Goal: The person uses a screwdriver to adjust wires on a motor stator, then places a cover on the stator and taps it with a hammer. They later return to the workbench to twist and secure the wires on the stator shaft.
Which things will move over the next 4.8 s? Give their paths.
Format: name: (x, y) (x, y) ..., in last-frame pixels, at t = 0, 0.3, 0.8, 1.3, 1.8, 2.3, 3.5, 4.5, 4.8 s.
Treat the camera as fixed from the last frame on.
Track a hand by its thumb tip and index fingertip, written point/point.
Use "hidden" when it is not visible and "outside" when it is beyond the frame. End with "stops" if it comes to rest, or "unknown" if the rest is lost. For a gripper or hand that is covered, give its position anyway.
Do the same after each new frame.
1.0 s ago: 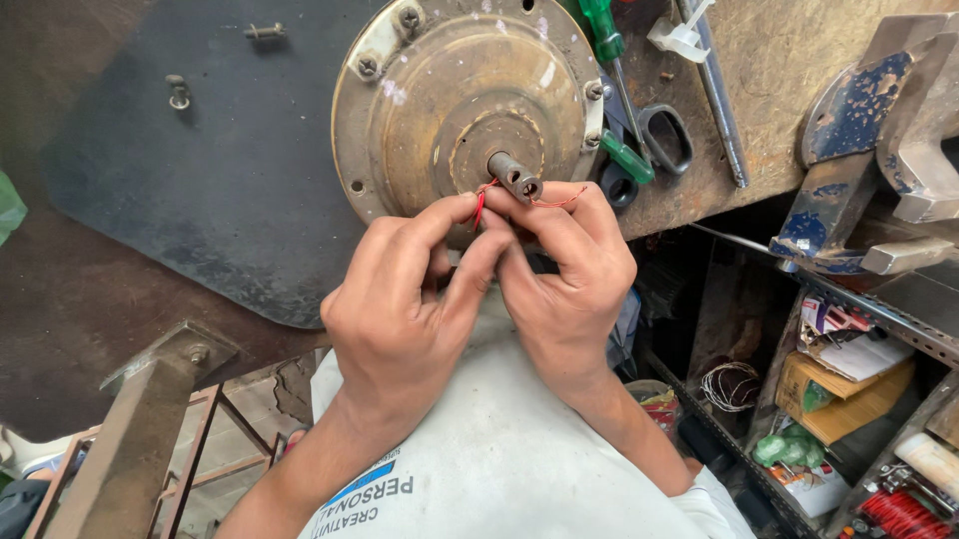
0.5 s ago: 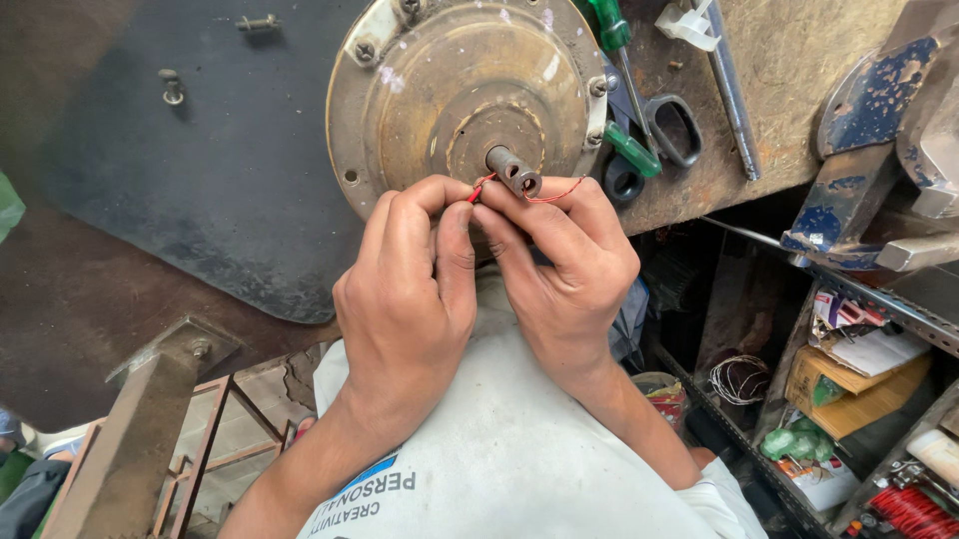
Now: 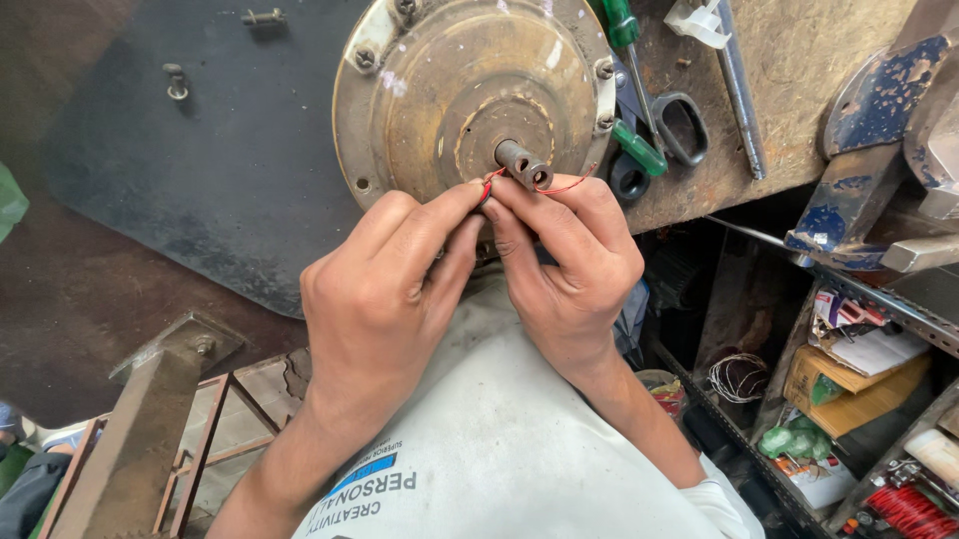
round metal fan motor with shaft: (474, 115) (471, 115) (465, 108) (459, 111) (458, 113) (458, 113) (445, 124) stops
red and black wires with copper end: (489, 186) (489, 190) (491, 184) (486, 187) (484, 185) (480, 187) (497, 175) (481, 178) (521, 203)
left hand: (475, 230)/(471, 183) (470, 220)/(464, 191) (464, 235)/(466, 189) (459, 224)/(460, 192) (452, 237)/(459, 195) (472, 246)/(472, 197) (479, 191)/(474, 163) (466, 197)/(457, 159) (479, 198)/(471, 168)
right hand: (493, 204)/(504, 175) (496, 202)/(504, 184) (501, 197)/(517, 191) (491, 206)/(512, 184) (498, 207)/(506, 202) (506, 213)/(506, 198) (612, 183)/(630, 180) (578, 196)/(586, 189) (577, 205)/(593, 190)

